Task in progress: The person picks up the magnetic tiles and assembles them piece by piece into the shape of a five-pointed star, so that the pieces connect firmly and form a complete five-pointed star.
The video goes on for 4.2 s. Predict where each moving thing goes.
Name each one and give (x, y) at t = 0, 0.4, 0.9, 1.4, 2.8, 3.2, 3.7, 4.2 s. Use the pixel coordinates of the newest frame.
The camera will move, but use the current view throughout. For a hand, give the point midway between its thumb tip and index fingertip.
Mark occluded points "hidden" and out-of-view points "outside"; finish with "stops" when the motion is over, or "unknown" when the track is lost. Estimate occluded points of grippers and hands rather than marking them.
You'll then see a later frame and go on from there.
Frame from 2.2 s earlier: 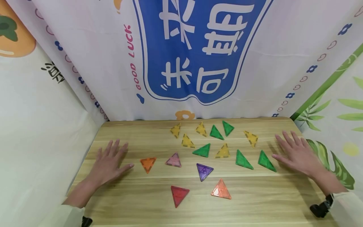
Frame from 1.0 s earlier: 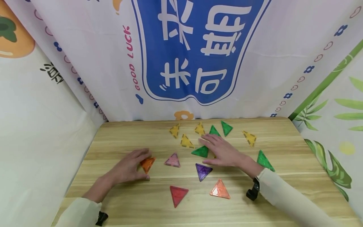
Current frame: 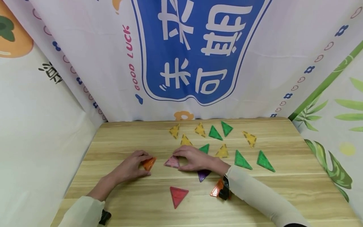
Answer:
orange triangular magnetic tile: (149, 163) (154, 162) (157, 161) (158, 161) (160, 160) (162, 158) (164, 159) (165, 156)
pink triangular magnetic tile: (172, 162) (169, 164) (166, 165) (166, 164) (164, 166) stops
red triangular magnetic tile: (178, 195) (178, 195) (178, 195) (178, 195) (181, 172) (175, 168) (172, 171) (172, 171)
left hand: (147, 165) (152, 164) (156, 163) (157, 162) (160, 163) (160, 164) stops
right hand: (171, 162) (167, 164) (165, 165) (171, 190) (175, 171) (169, 167) (171, 170) (191, 171)

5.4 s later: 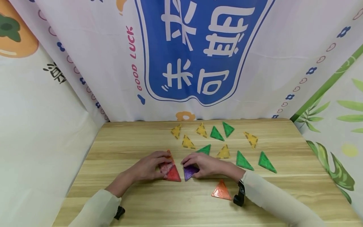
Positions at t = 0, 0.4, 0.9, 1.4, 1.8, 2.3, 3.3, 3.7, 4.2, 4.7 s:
orange triangular magnetic tile: (168, 158) (169, 157) (169, 157) (169, 157) (169, 157) (168, 157) (168, 157) (168, 157) (165, 156) (148, 154)
pink triangular magnetic tile: (166, 169) (166, 169) (166, 167) (166, 167) (165, 167) (164, 166) (163, 166) (163, 166) (159, 166) (144, 164)
red triangular magnetic tile: (173, 175) (173, 176) (173, 175) (172, 175) (170, 175) (168, 176) (165, 175) (165, 175) (163, 175) (150, 172)
purple triangular magnetic tile: (190, 172) (184, 172) (183, 172) (182, 171) (181, 172) (179, 173) (177, 175) (176, 175) (174, 174) (160, 169)
orange triangular magnetic tile: (222, 191) (222, 191) (222, 191) (222, 191) (221, 190) (212, 179) (182, 164) (180, 165) (177, 165) (163, 159)
left hand: (164, 168) (164, 168) (166, 168) (164, 166) (163, 166) (161, 165) (159, 165) (159, 165) (156, 165) (142, 164)
right hand: (183, 171) (178, 173) (191, 174) (212, 188) (215, 191) (207, 179) (178, 165) (176, 167) (173, 171) (158, 165)

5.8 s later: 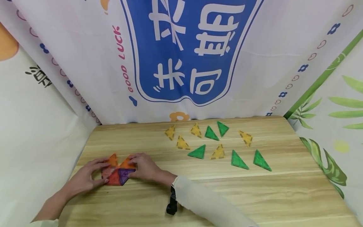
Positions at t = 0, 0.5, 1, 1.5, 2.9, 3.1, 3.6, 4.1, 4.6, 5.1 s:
purple triangular magnetic tile: (125, 175) (114, 174) stops
yellow triangular magnetic tile: (171, 132) (171, 132) (171, 132) (171, 132) (170, 133) (170, 133) (163, 140) (161, 145) (160, 149) (157, 152)
green triangular magnetic tile: (260, 161) (260, 161) (260, 161) hidden (263, 159) (264, 160) (267, 163) (270, 164) (266, 172) (234, 170)
left hand: (106, 172) (115, 167) (139, 157) (149, 149) (167, 135) (166, 135) (161, 142) (159, 147) (158, 152) (155, 155)
right hand: (123, 170) (140, 173) (185, 174) (229, 166) (254, 158) (256, 159) (258, 163) (261, 164) (260, 168) (230, 165)

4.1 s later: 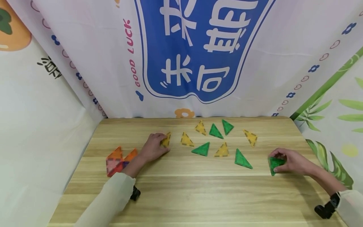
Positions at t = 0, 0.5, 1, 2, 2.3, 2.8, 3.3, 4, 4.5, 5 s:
yellow triangular magnetic tile: (166, 141) (165, 145) (162, 148) (159, 150) (159, 150) (159, 150) (157, 149) hidden hidden (153, 152)
green triangular magnetic tile: (275, 164) (271, 171) (239, 168) (179, 154) (173, 151) (167, 149) (165, 148) (163, 153) stops
left hand: (164, 143) (163, 147) (160, 150) (158, 153) (157, 153) (157, 153) (156, 152) (175, 142) (182, 140) (180, 143)
right hand: (266, 164) (264, 168) (234, 164) (176, 151) (170, 150) (165, 148) (167, 149) (198, 148) stops

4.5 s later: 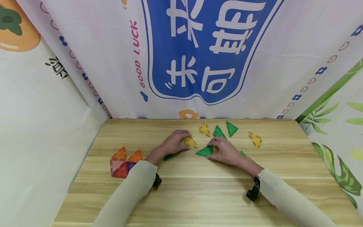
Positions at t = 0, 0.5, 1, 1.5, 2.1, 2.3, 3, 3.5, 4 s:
green triangular magnetic tile: (206, 151) (207, 152) (202, 149) (196, 149) stops
green triangular magnetic tile: (243, 153) (243, 153) (243, 153) (243, 153) (243, 153) (243, 153) (244, 162) (244, 162) (249, 166)
left hand: (186, 141) (184, 144) (184, 146) (183, 146) (193, 146) (200, 149) (221, 153) (220, 152) (216, 155)
right hand: (202, 151) (203, 151) (197, 149) (192, 148) (212, 149) (223, 150) (239, 161) (237, 161) (241, 167)

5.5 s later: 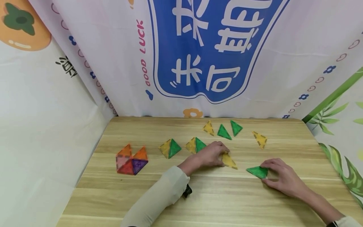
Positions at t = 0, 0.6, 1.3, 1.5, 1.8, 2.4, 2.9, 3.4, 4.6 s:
yellow triangular magnetic tile: (229, 161) (236, 176) (237, 181) (236, 182) (238, 184) stops
green triangular magnetic tile: (259, 172) (256, 186) (251, 187) stops
left hand: (222, 158) (230, 171) (231, 176) (232, 176) (233, 178) (226, 160) (209, 134) (207, 131) (206, 131)
right hand: (256, 174) (253, 185) (247, 187) (247, 187) (246, 187) (251, 173) (260, 147) (256, 143) (255, 145)

